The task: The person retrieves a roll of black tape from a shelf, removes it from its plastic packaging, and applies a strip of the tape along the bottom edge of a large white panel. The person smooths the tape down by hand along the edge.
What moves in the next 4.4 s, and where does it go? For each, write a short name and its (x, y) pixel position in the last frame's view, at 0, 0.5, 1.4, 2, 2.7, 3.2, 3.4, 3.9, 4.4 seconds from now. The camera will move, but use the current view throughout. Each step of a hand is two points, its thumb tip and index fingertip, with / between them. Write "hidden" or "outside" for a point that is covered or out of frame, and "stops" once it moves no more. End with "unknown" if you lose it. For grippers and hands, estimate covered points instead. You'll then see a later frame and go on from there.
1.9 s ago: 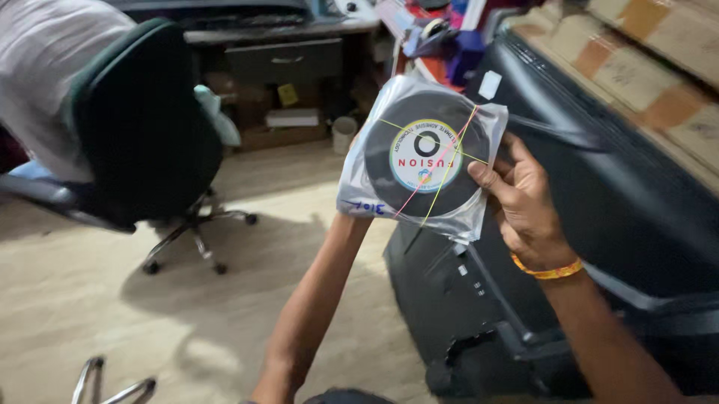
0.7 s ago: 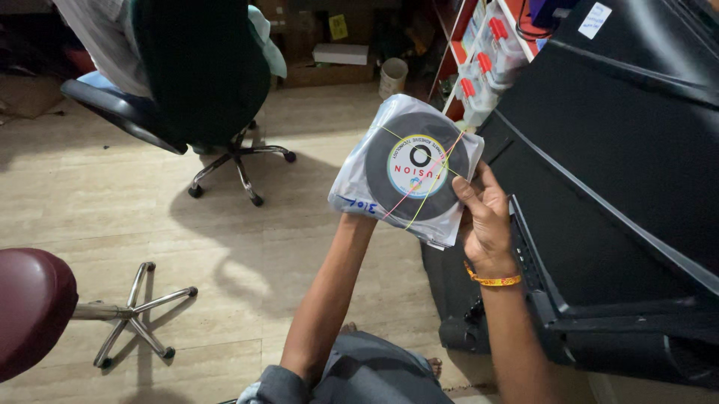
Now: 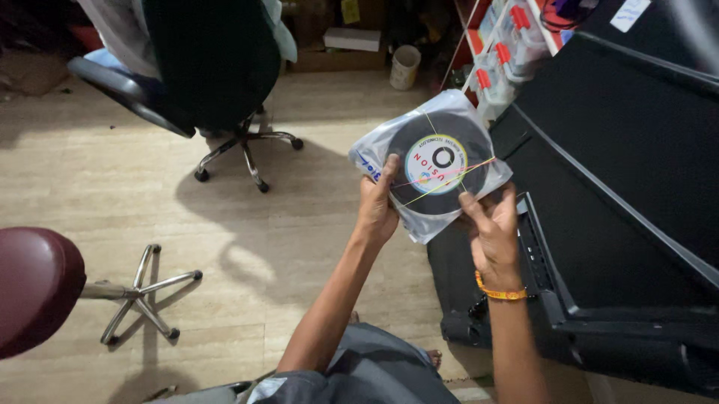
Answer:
black tape roll in clear plastic packet: (436, 163) (432, 199) (436, 199) (462, 171) (497, 124) (573, 103) (543, 173) (649, 179) (629, 162)
rubber-banded bundle of tape packets: (431, 168) (427, 201) (430, 203) (423, 226) (421, 206) (421, 201) (442, 215) (558, 226) (701, 235)
left hand: (382, 159)/(396, 149) (399, 187)/(399, 175) (406, 191)/(403, 179) (392, 190)/(395, 182) (385, 189)/(399, 186) (382, 194)/(396, 189) (401, 195)/(419, 192) (513, 198)/(518, 186) (568, 196)/(567, 175)
right hand: (470, 189)/(487, 169) (464, 169)/(480, 157) (464, 161)/(477, 165) (522, 150)/(528, 156) (530, 103)/(529, 103) (618, 109)/(631, 102) (588, 167)/(639, 150) (585, 241)/(622, 216) outside

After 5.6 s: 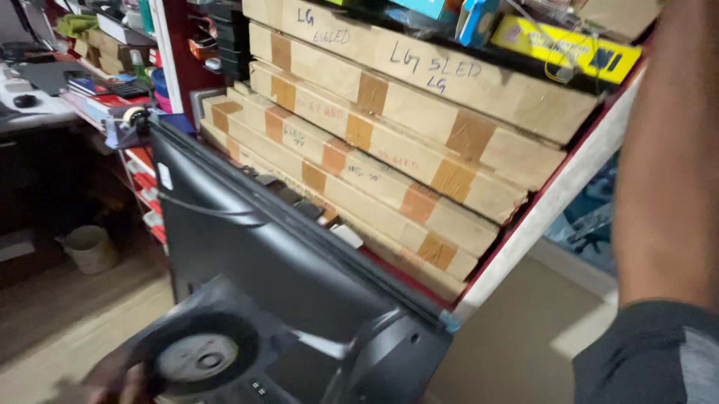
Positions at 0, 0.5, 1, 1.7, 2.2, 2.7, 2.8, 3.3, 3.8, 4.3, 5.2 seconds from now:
black tape roll in clear plastic packet: (200, 355) (159, 373) (135, 347) hidden hidden hidden hidden hidden hidden hidden hidden
left hand: (137, 339)/(137, 335) (138, 349)/(141, 357) outside unknown

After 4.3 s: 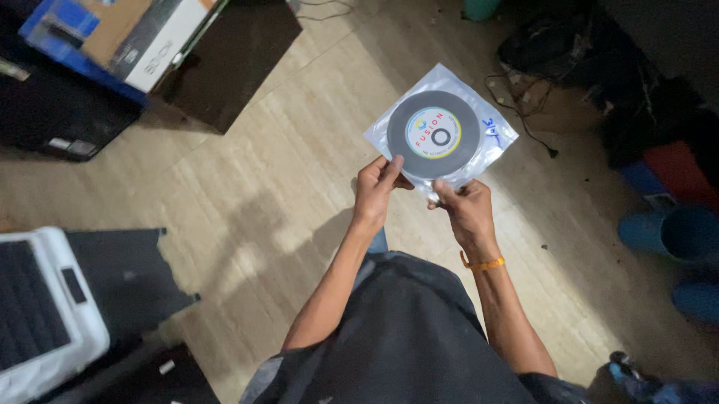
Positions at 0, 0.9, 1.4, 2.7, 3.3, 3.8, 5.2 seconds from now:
black tape roll in clear plastic packet: (434, 134) (488, 24) outside outside outside outside outside
left hand: (397, 158)/(407, 167) (475, 9)/(472, 24) outside outside outside outside outside
right hand: (438, 180)/(436, 180) (487, 47)/(476, 71) outside outside outside outside outside

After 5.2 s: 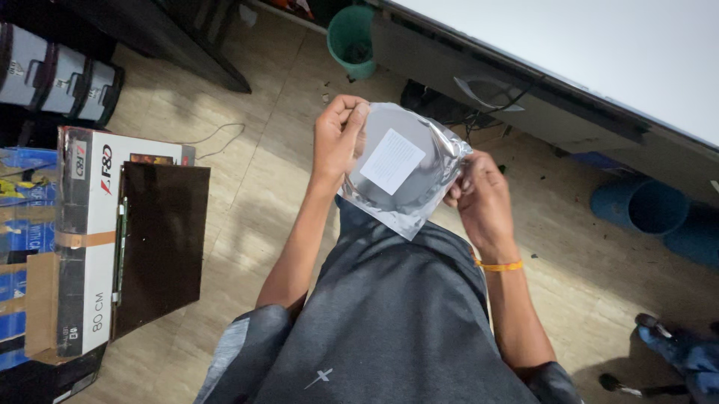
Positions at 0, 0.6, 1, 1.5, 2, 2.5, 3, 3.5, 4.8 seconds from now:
black tape roll in clear plastic packet: (395, 164) (404, 175) (439, 164) (429, 215) (412, 215) (401, 198) (445, 177) (431, 183) (413, 201)
left hand: (365, 107)/(368, 109) (358, 125)/(363, 127) (388, 141)/(388, 115) (429, 207)/(419, 201) (418, 186)/(416, 194) (378, 138)/(379, 140) (383, 150)/(388, 156) (419, 182)/(425, 180) (419, 196)/(417, 205)
right hand: (479, 157)/(460, 162) (470, 154)/(460, 168) (441, 163)/(442, 158) (432, 217)/(438, 211) (413, 213)/(424, 206) (416, 187)/(423, 184) (456, 175)/(456, 177) (439, 185)/(450, 189) (421, 206)/(421, 207)

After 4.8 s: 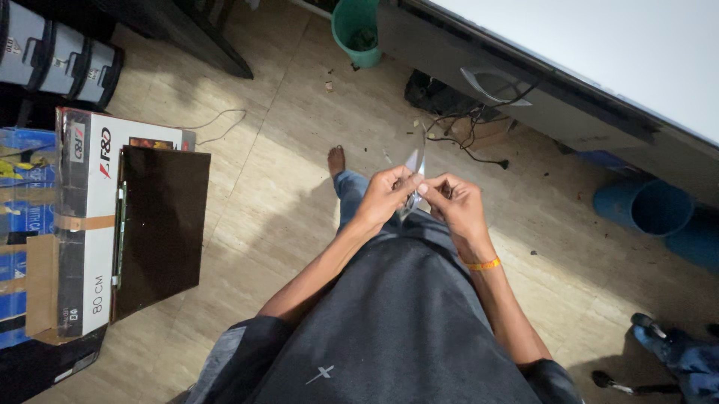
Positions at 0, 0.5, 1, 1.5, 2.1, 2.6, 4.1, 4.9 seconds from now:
black tape roll in clear plastic packet: (413, 183) (402, 187) (405, 184) (394, 184) (415, 184) (403, 179) (425, 203) (416, 213)
left hand: (420, 179)/(418, 188) (410, 218)/(402, 209) (409, 218)/(400, 212) (417, 209)/(406, 213) (421, 200)/(416, 199) (423, 201)/(418, 196) (433, 208)/(433, 187) (432, 218)/(426, 203)
right hand: (421, 188)/(422, 189) (423, 227)/(425, 220) (422, 217)/(430, 210) (427, 209)/(426, 210) (420, 217)/(434, 194) (430, 212)/(431, 199) (438, 209)/(435, 210) (432, 220)/(432, 219)

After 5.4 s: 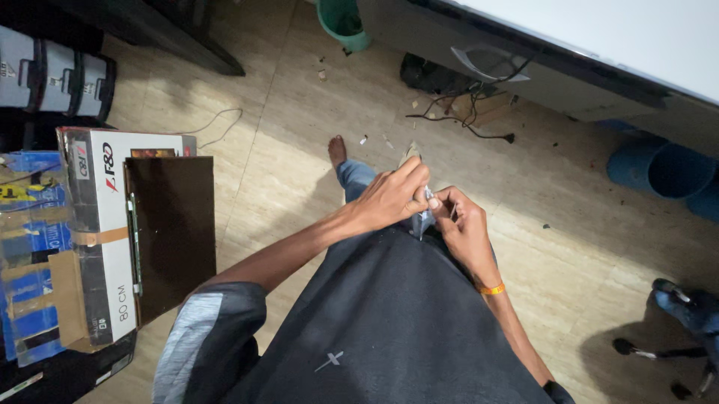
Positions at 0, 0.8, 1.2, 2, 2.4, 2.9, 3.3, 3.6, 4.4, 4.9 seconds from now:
black tape roll in clear plastic packet: (420, 198) (407, 198) (410, 223) (397, 192) (437, 156) (451, 165) (416, 169) (411, 167) (399, 170) (411, 175)
left hand: (426, 192)/(419, 181) (416, 197)/(418, 190) (423, 206)/(422, 200) (422, 192)/(420, 188) (422, 170)/(432, 139) (426, 168)/(425, 169) (432, 173)/(428, 176) (428, 184)/(418, 182) (413, 195)/(410, 186) (420, 196)/(410, 194)
right hand: (432, 201)/(433, 206) (425, 201)/(426, 198) (429, 214)/(433, 217) (429, 204)/(434, 203) (475, 177)/(456, 167) (464, 155)/(469, 141) (426, 192)/(438, 165) (432, 190)/(435, 179) (421, 195)/(421, 177) (433, 188)/(433, 180)

